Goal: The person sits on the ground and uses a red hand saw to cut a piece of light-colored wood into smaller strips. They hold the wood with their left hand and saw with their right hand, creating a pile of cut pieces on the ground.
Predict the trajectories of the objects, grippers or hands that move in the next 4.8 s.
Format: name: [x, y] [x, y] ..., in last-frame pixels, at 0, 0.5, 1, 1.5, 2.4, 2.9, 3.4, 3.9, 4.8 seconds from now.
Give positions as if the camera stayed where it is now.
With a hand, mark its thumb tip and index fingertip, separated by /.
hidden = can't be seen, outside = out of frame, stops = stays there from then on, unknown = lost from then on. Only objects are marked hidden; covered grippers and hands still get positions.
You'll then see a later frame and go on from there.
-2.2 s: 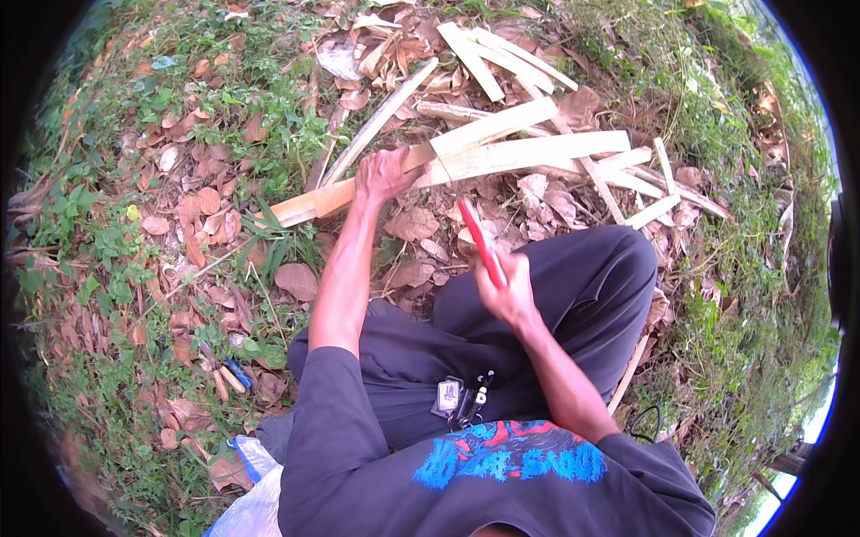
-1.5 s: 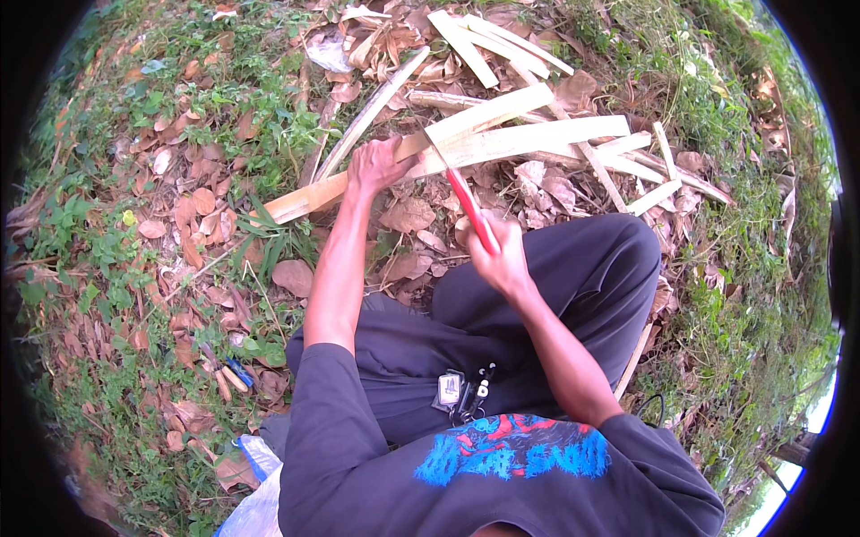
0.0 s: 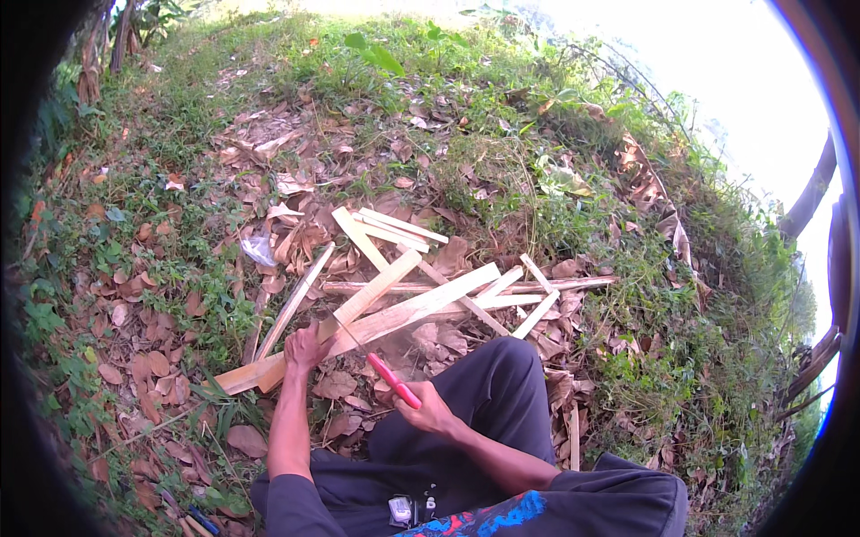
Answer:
red-handled hand saw: [368, 356] [370, 361] [354, 351] [361, 348] [359, 348] [348, 322] [363, 349] [348, 321] [362, 345]
left hand: [340, 342]/[316, 332] [340, 339]/[320, 334] [339, 342]/[320, 334] [339, 340]/[321, 333] [344, 340]/[326, 333] [347, 337]/[329, 332] stops
right hand: [397, 404]/[390, 402] [393, 404]/[386, 401] [379, 394]/[374, 396] [385, 396]/[382, 397] [385, 393]/[379, 394] [378, 371]/[372, 376] [390, 395]/[384, 398] [385, 370]/[380, 377] [394, 391]/[396, 397]

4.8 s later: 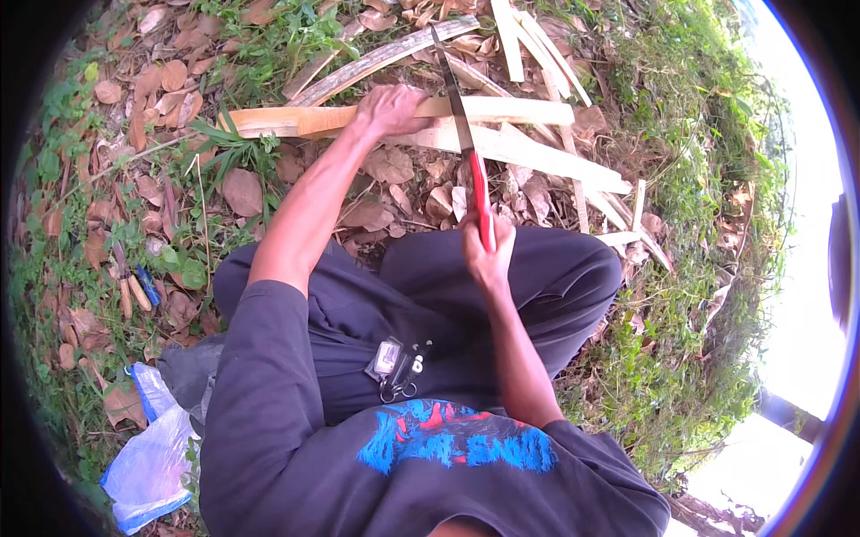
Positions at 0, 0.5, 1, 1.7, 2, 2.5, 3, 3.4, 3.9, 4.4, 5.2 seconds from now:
red-handled hand saw: [466, 141] [482, 183] [478, 174] [465, 193] [462, 195] [465, 191] [465, 191] [463, 193] stops
left hand: [438, 122]/[418, 107] [442, 129]/[417, 111] [436, 127]/[412, 107] [418, 134]/[404, 106] [419, 136]/[408, 106] [420, 135]/[408, 106] [427, 137]/[407, 104] [427, 136]/[410, 106] [420, 133]/[404, 108] stops
right hand: [467, 215]/[464, 223] [485, 267]/[474, 269] [474, 265]/[466, 264] [466, 276]/[458, 267] [461, 278]/[453, 270] [465, 277]/[456, 269] [464, 275]/[455, 270] [462, 279]/[455, 270] [458, 281]/[452, 270] stops

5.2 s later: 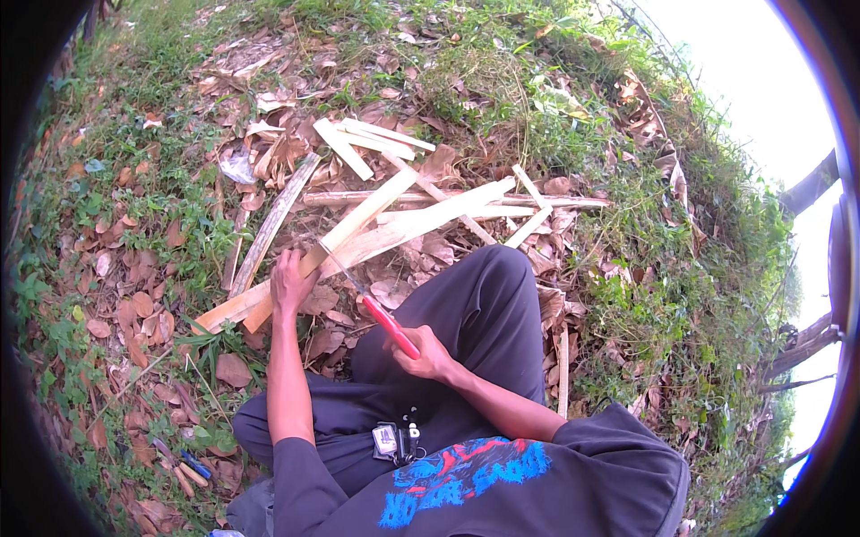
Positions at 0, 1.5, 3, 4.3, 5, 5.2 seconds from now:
red-handled hand saw: [360, 291] [357, 294] [352, 285] [346, 272] [331, 266] [343, 272]
right hand: [397, 353]/[391, 347] [385, 350]/[380, 345] [384, 332]/[381, 339] [374, 326]/[371, 329] [349, 312]/[357, 319] [364, 316]/[369, 325]

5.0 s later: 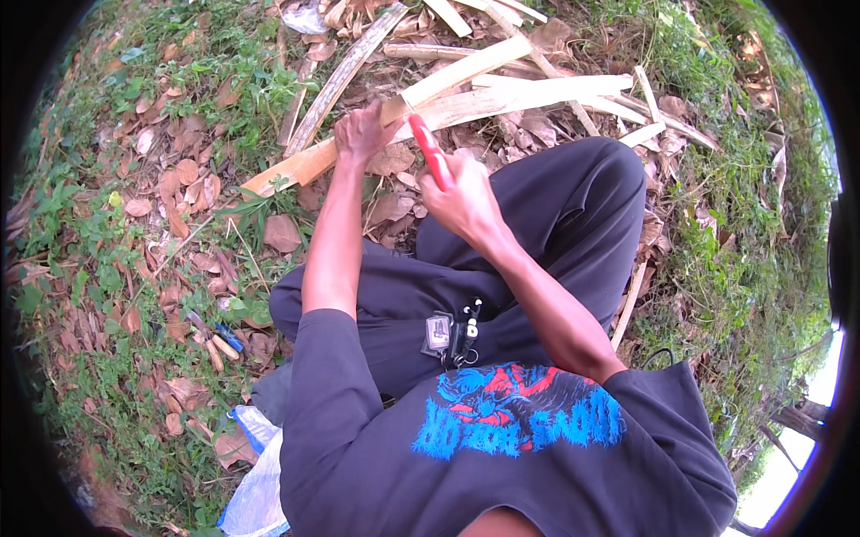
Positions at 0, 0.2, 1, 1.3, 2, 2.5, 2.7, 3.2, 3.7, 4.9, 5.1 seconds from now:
red-handled hand saw: [415, 121] [429, 129] [430, 139] [425, 122] [549, 149] [574, 142] [549, 159] [478, 176] [465, 157] [457, 167] [458, 176]
light-colored wood strip: [407, 99] [406, 100] [404, 104] [417, 100] [394, 83] [400, 107] [398, 109] [404, 109] stops
left hand: [403, 125]/[379, 117] [402, 123]/[376, 118] [397, 125]/[375, 119] [406, 122]/[380, 117] [379, 110]/[359, 105] [398, 143]/[377, 122] [389, 147]/[374, 128] [376, 139]/[368, 119] [401, 136]/[378, 116] stops
right hand: [430, 178]/[437, 188] [448, 187]/[451, 198] [456, 205]/[450, 210] [433, 184]/[436, 191] [571, 241]/[550, 234] [588, 239]/[568, 229] [568, 254]/[548, 246] [508, 258]/[491, 257] [496, 230]/[481, 232] [491, 238]/[482, 245] [493, 252]/[483, 258]

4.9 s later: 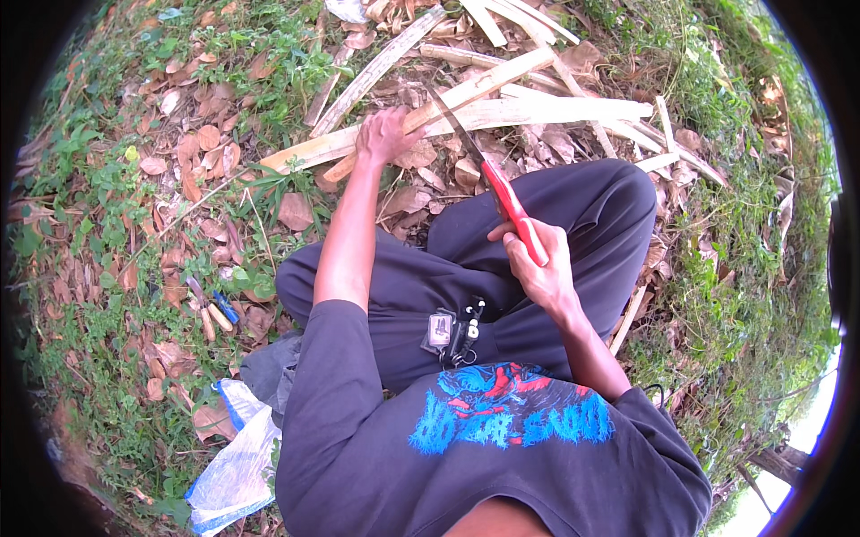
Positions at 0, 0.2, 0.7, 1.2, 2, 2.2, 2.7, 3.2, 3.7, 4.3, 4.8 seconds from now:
red-handled hand saw: [484, 164] [484, 173] [477, 159] [453, 132] [450, 121] [463, 144] [448, 125] [455, 153] [456, 136] [472, 154] [451, 132]
right hand: [507, 236]/[497, 242] [507, 249]/[497, 254] [502, 231]/[494, 231] [467, 187]/[466, 191] [460, 178]/[462, 181] [477, 201]/[479, 202] [456, 192]/[461, 194] [466, 221]/[469, 223] [482, 199]/[488, 204] [489, 209]/[488, 214] [473, 193]/[476, 202]

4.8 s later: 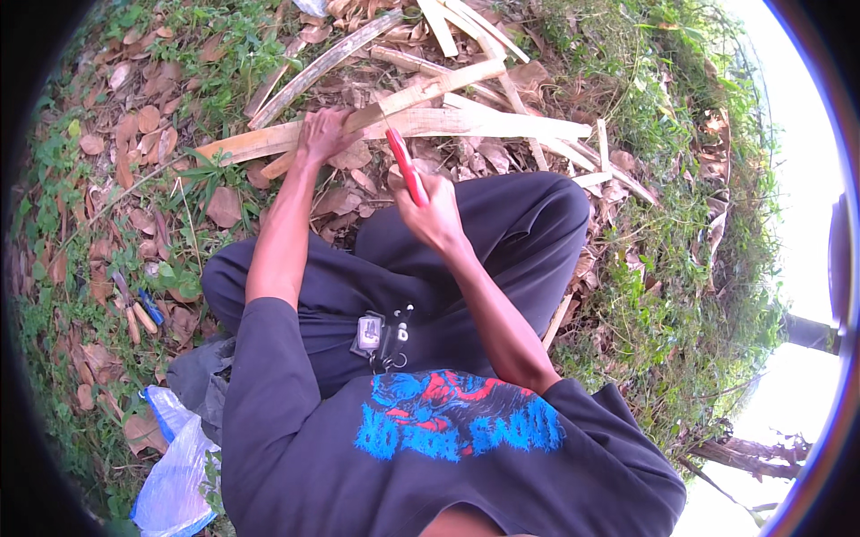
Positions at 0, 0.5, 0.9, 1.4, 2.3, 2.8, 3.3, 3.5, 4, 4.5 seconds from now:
red-handled hand saw: [391, 134] [399, 152] [392, 139] [393, 154] [356, 82] [287, 92] [350, 124] [358, 130] [358, 134] [364, 138]
light-colored wood strip: [380, 110] [374, 111] [384, 122] [412, 128] [371, 113] [374, 107] [357, 126] [365, 126] stops
left hand: [361, 133]/[349, 114] [360, 133]/[353, 112] [362, 138]/[355, 104] [399, 200]/[380, 175] [331, 62]/[333, 87] [271, 206]/[273, 192] [328, 193]/[332, 203] [336, 189]/[339, 201] [345, 193]/[350, 207] [352, 202]/[356, 221]
right hand: [407, 197]/[408, 208] [410, 204]/[412, 212] [390, 199]/[395, 201] [404, 202]/[398, 189] [387, 123]/[395, 95] [385, 99]/[402, 117] [380, 100]/[396, 116] stops

